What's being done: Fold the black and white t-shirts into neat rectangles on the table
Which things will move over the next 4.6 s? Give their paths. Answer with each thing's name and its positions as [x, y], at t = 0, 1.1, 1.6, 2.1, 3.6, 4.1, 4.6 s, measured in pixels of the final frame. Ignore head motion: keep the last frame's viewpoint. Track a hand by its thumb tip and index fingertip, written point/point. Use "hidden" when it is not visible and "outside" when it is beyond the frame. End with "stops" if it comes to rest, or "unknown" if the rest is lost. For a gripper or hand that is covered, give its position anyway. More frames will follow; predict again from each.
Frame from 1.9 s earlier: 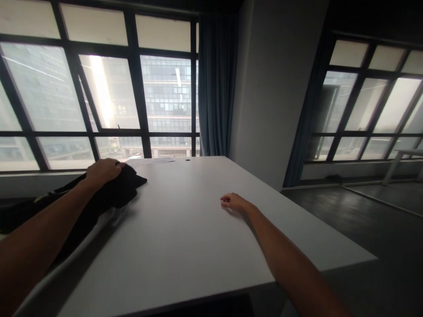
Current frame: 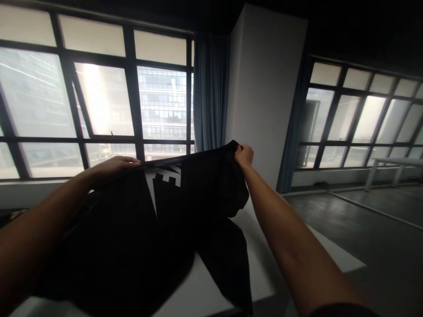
black t-shirt with white Nike logo: [165, 225] [176, 241] [184, 252] [179, 235] [182, 214] [177, 214] [182, 216]
left hand: [139, 167]/[140, 170] [136, 194]/[135, 195] [154, 226]/[148, 212] [154, 207]/[146, 202] [106, 244]/[119, 238] [113, 239]/[117, 237] [122, 215]/[124, 220]
right hand: [236, 148]/[235, 149] [222, 214]/[218, 201] [215, 210]/[222, 205] unknown

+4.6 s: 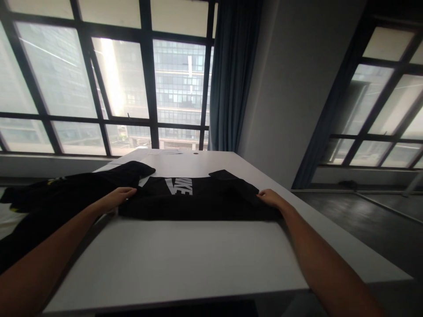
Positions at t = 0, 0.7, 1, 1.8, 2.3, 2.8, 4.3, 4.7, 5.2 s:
black t-shirt with white Nike logo: [197, 199] [197, 200] [195, 201] [196, 218] [198, 223] [195, 199] [195, 191] [197, 191] [198, 193]
left hand: [140, 191]/[141, 195] [142, 202]/[143, 191] unknown
right hand: [253, 196]/[255, 199] [244, 193]/[244, 196] [249, 188]/[253, 182] [240, 201]/[242, 193] [227, 182]/[222, 175] [233, 168]/[232, 163] [240, 194]/[242, 187] [258, 193]/[259, 191] [260, 194]/[260, 191]

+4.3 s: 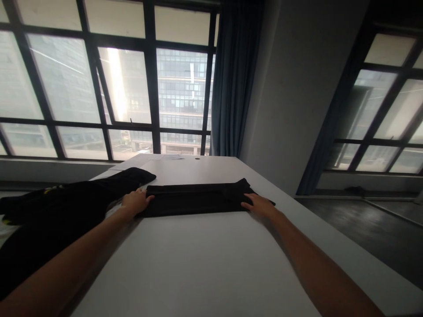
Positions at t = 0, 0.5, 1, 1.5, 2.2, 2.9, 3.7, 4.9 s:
black t-shirt with white Nike logo: [197, 199] [199, 200] [200, 202] [200, 202] [194, 209] [190, 217] [182, 213] [196, 209]
left hand: [152, 196]/[146, 193] [143, 207]/[142, 203] [140, 207]/[139, 204] [143, 210]/[138, 210] [157, 212]/[155, 213] [159, 212]/[157, 214] [159, 222]/[159, 223] [185, 234]/[189, 221]
right hand: [243, 203]/[245, 195] [263, 202]/[264, 200] [265, 203]/[265, 200] [269, 206]/[268, 203] [252, 207]/[250, 203] [233, 205]/[236, 200] [201, 192]/[202, 190] [209, 220]/[205, 213]

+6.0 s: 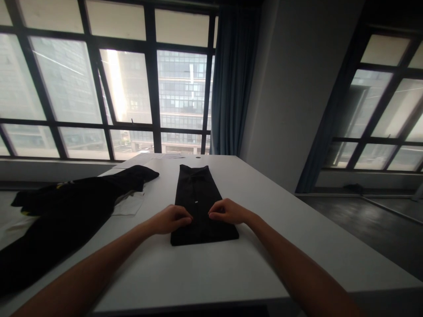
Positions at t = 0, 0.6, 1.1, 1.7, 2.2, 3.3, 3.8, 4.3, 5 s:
black t-shirt with white Nike logo: [200, 203] [199, 203] [200, 204] [199, 203] [197, 203] [197, 204] [198, 204] [196, 208] [192, 211]
left hand: [191, 221]/[193, 222] [175, 224]/[181, 222] [175, 226]/[180, 221] [176, 203]/[178, 204] [177, 218]/[175, 212] [183, 217]/[183, 205] [170, 214]/[177, 214] [171, 205]/[171, 207] [192, 218]/[192, 206]
right hand: [210, 218]/[208, 218] [233, 216]/[220, 215] [234, 219]/[224, 215] [222, 204]/[221, 204] [219, 211]/[218, 205] [207, 213]/[208, 203] [227, 211]/[218, 208] [223, 205]/[220, 207] [198, 213]/[198, 201]

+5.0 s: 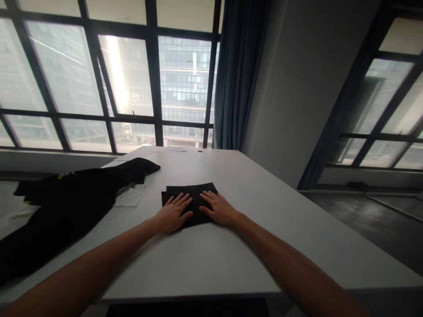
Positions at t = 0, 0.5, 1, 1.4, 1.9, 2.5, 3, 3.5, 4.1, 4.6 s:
black t-shirt with white Nike logo: [193, 203] [204, 196] [205, 196] [239, 188] [301, 199] stops
black t-shirt with white and yellow graphics: [58, 184] [58, 184] [58, 184] [58, 184] [58, 184] [66, 187] [71, 185] [156, 184] [231, 183] [216, 199]
left hand: [193, 211]/[193, 199] [189, 214]/[190, 199] [190, 220]/[196, 205] [186, 215]/[189, 204] [187, 217]/[189, 205] [116, 181]/[112, 181] [117, 168]/[114, 164] unknown
right hand: [199, 206]/[200, 193] [208, 201]/[211, 192] [204, 207]/[200, 198] [230, 195]/[231, 190] [282, 192]/[286, 194] [271, 185]/[272, 189] [254, 184]/[255, 187] [255, 186]/[257, 188] [235, 197]/[231, 188] [235, 198]/[226, 188]

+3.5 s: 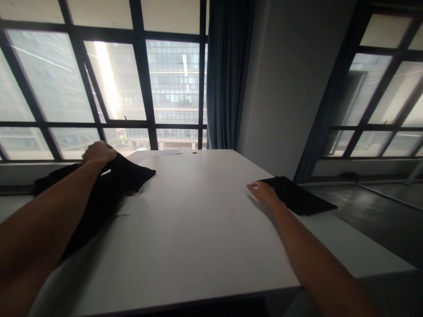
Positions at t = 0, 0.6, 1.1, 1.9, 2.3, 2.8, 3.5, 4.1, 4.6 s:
black t-shirt with white and yellow graphics: [145, 192] [221, 186] [206, 203] [181, 202] [186, 205] [189, 204] [186, 190] [192, 187] [188, 182]
right hand: [248, 185]/[250, 187] [229, 198]/[225, 189] [229, 199]/[220, 190] [225, 191]/[222, 188] [229, 201]/[228, 198] [228, 186]/[228, 187] [237, 163]/[237, 161] [220, 189]/[227, 180] [213, 174]/[214, 174]

